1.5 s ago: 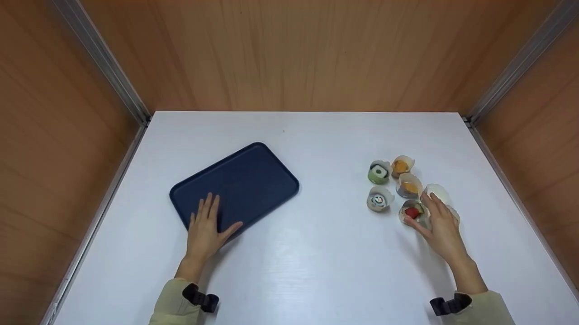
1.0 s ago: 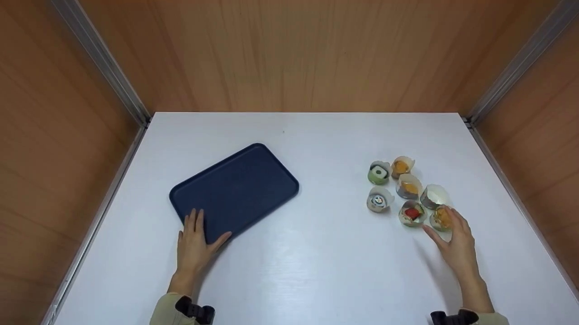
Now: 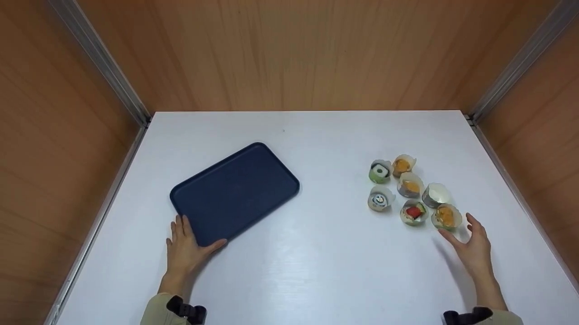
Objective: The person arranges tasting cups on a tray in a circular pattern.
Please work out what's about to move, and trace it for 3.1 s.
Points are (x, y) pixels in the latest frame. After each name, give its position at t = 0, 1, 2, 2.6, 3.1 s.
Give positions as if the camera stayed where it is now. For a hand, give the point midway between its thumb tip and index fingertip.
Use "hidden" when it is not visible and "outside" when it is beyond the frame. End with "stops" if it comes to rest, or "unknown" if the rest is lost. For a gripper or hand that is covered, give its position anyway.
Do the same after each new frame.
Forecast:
dark blue plastic tray: (235, 192) hidden hidden (267, 192) (277, 193)

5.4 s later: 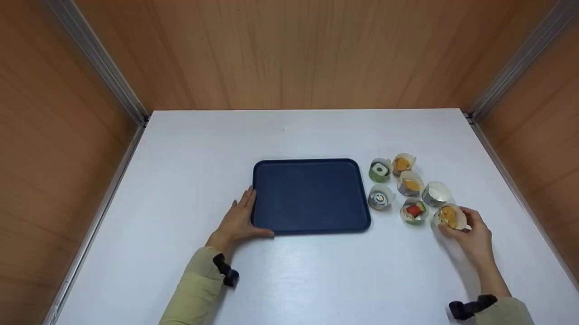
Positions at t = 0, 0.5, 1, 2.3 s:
dessert cup with orange fruit chunks: (450, 217) (447, 215) (436, 211) (387, 207)
right hand: (446, 216) (442, 215) (431, 211) (382, 207)

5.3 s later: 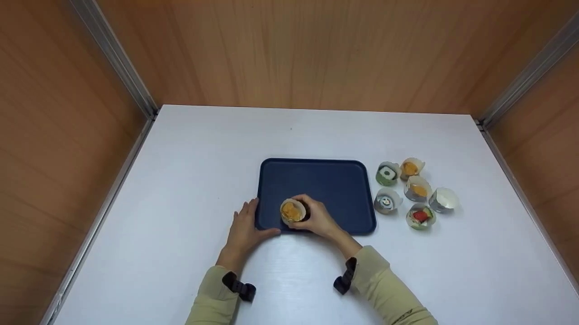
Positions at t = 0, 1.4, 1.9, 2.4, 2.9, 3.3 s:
right hand: (286, 213) (295, 216) (316, 215) (344, 218) (377, 222) (399, 224)

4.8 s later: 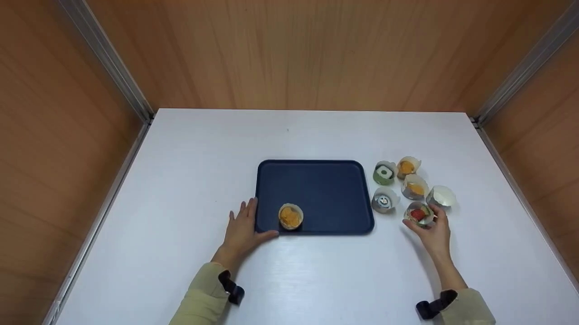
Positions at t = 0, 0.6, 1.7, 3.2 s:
strawberry-topped dessert cup: (419, 215) (418, 214) (418, 216) (374, 203)
right hand: (414, 213) (415, 212) (413, 214) (368, 202)

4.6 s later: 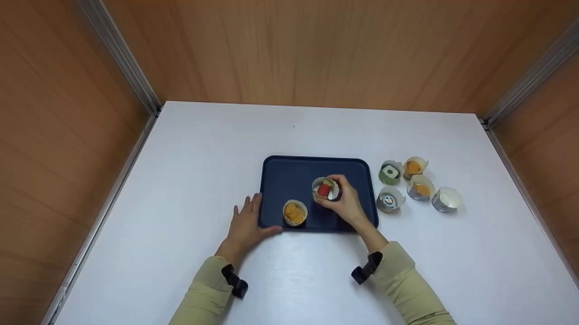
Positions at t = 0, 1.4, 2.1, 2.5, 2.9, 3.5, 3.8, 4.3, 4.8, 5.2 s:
strawberry-topped dessert cup: (326, 190) (295, 185) (286, 188) stops
right hand: (318, 190) (287, 184) (281, 187) (280, 189) (280, 189) (292, 187) (306, 189) (326, 193) (353, 195) (370, 199)

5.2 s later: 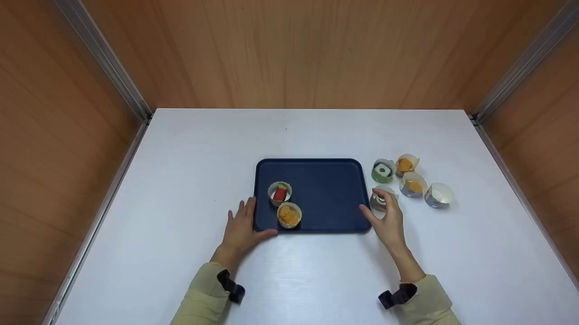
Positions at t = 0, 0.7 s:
right hand: (363, 198) (379, 194)

